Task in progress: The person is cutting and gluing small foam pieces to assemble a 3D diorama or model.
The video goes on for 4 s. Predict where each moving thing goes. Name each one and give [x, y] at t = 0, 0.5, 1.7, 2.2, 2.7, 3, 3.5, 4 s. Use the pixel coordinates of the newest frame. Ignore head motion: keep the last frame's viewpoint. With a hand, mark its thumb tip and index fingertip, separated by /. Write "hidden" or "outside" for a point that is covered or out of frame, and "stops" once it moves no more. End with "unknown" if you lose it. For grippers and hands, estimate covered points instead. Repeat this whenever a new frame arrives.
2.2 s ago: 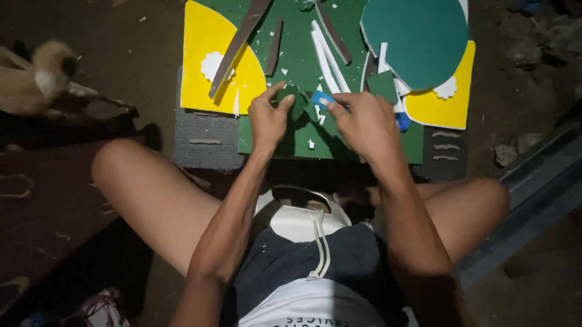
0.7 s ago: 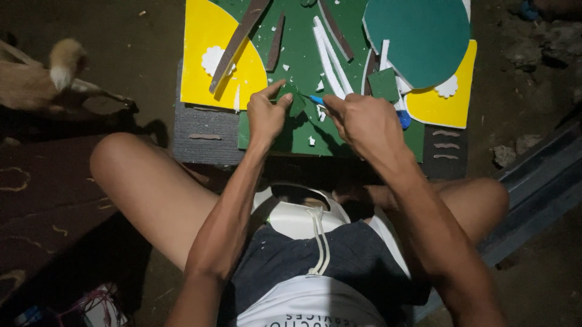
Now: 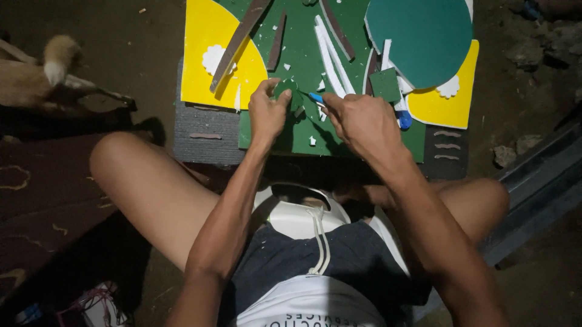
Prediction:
right hand: [332, 113]/[324, 103] [332, 110]/[321, 104] [327, 111]/[326, 100] [324, 108]/[324, 96] [323, 112]/[320, 99] [323, 108]/[322, 102] [321, 113]/[322, 113] [321, 112]/[330, 118]

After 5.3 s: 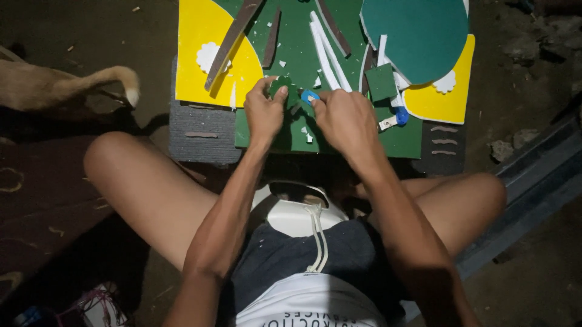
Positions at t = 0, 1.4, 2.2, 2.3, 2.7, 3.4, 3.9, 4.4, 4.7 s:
blue utility knife: [312, 98] [318, 101] [315, 103] [314, 103] [318, 106] [313, 103] [310, 104] [309, 107] [332, 100]
right hand: [317, 104]/[318, 108] [334, 115]/[324, 104] [330, 113]/[331, 120] [326, 115]/[329, 118] [327, 117]/[330, 118] [319, 109]/[320, 105] [317, 110]/[317, 108] [321, 110]/[319, 110] [342, 106]/[340, 106]

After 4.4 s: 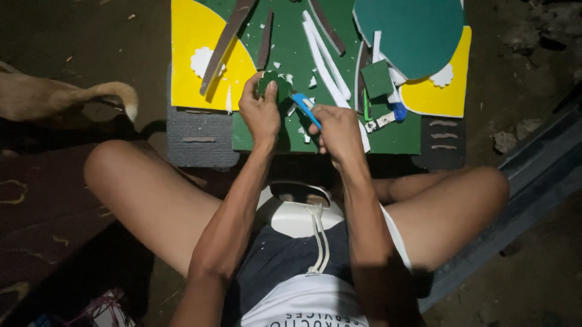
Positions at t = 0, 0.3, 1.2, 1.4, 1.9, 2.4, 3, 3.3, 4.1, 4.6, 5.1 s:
blue utility knife: [306, 108] [330, 100] [330, 73] [342, 72] [358, 77] [339, 77] [323, 93] [308, 101] [311, 100] [311, 103] [312, 96]
small green scalloped foam piece: [275, 86] [281, 91] [295, 91] [311, 90] [301, 83] [307, 84] [286, 85] [282, 86] [285, 89] [288, 91] [291, 91]
left hand: [271, 85]/[264, 75] [277, 86]/[267, 78] [294, 92]/[296, 70] [273, 55]/[275, 48] [291, 86]/[285, 75] [290, 88]/[283, 79] [284, 87]/[276, 79] [284, 92]/[278, 82] [286, 93]/[283, 81] [290, 96]/[286, 84] [289, 98]/[286, 86]
right hand: [318, 111]/[316, 110] [340, 106]/[338, 106] [308, 95]/[319, 88] [318, 92]/[333, 86] [333, 92]/[345, 92] [312, 94]/[326, 90] [325, 107]/[329, 91] [312, 114]/[313, 99] [315, 111]/[317, 98] [316, 115]/[317, 103] [320, 115]/[315, 97]

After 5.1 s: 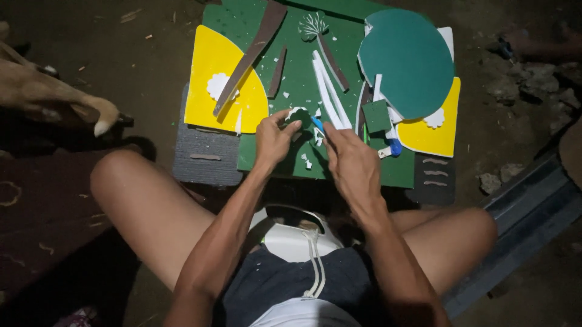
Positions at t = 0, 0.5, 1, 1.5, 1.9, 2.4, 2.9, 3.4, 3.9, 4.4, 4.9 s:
blue utility knife: [319, 125] [320, 128] [319, 124] [342, 119] [341, 125] [333, 117] [323, 132] [322, 134] [318, 132] [317, 124] [327, 130]
small green scalloped foam piece: [297, 118] [299, 120] [299, 118] [294, 123] [291, 124] [308, 127] [295, 120] [293, 116] stops
left hand: [296, 124]/[293, 112] [297, 125]/[293, 113] [296, 124]/[293, 112] [289, 127]/[286, 117] [291, 120]/[280, 115] [281, 107]/[286, 112] [293, 122]/[289, 112] [289, 119]/[287, 107] [289, 121]/[290, 108] [289, 121]/[292, 108] [288, 121]/[287, 110]
right hand: [326, 143]/[322, 126] [327, 144]/[323, 130] [323, 136]/[321, 134] [348, 137]/[348, 129] [337, 136]/[344, 130] [325, 131]/[334, 124] [324, 140]/[328, 127] [326, 149]/[324, 131] [323, 151]/[319, 134] [319, 141]/[319, 124] [331, 141]/[330, 133]

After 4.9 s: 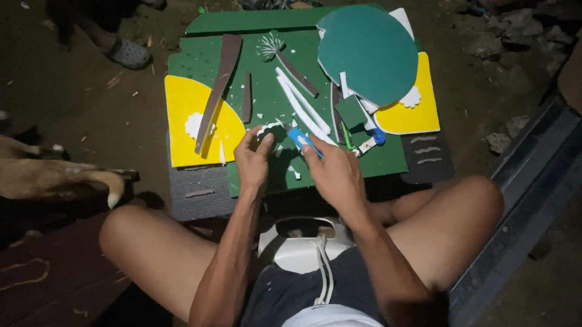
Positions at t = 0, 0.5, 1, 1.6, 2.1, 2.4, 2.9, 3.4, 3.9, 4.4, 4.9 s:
blue utility knife: [301, 140] [301, 141] [297, 142] [300, 140] [292, 147] [290, 148] [302, 138] [285, 144] [283, 141] [284, 142] [319, 123]
left hand: [270, 138]/[266, 127] [271, 138]/[269, 127] [272, 137]/[271, 128] [271, 137]/[263, 128] [268, 139]/[265, 127] [269, 140]/[266, 127] [268, 139]/[265, 128] [267, 141]/[264, 129] [267, 138]/[262, 128] [268, 139]/[264, 128] [264, 136]/[255, 125]
right hand: [306, 149]/[306, 141] [306, 149]/[307, 142] [303, 151]/[303, 144] [304, 151]/[304, 137] [299, 158]/[298, 145] [299, 158]/[296, 146] [310, 151]/[309, 137] [294, 159]/[289, 142] [290, 154]/[287, 138] [292, 156]/[289, 143] [321, 135]/[322, 128]

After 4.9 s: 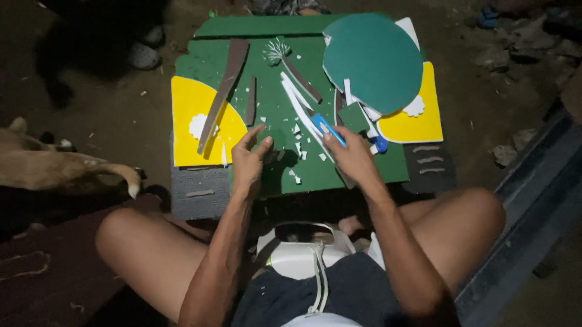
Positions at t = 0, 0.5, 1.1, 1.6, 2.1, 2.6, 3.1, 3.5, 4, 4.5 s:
blue utility knife: [325, 127] [305, 117] [315, 116] [319, 117] [318, 115] [312, 126] [294, 144] [288, 145] [288, 144] [328, 128]
small green scalloped foam piece: [272, 137] [285, 133] [292, 130] [298, 127] [297, 127] [293, 126] [270, 127] [271, 128] [272, 129] [282, 133]
left hand: [270, 138]/[261, 127] [255, 116]/[260, 115] [290, 137]/[284, 135] [266, 124]/[256, 115] [285, 127]/[277, 117] [285, 129]/[278, 119] [264, 134]/[260, 122] [265, 135]/[262, 124] [265, 135]/[263, 124] [276, 136]/[268, 121]
right hand: [326, 139]/[328, 132] [300, 133]/[309, 125] [309, 126]/[317, 122] [313, 125]/[322, 122] [314, 125]/[321, 122] [303, 137]/[314, 132] [296, 156]/[293, 135] [295, 161]/[291, 141] [294, 162]/[291, 142] [317, 142]/[322, 137]

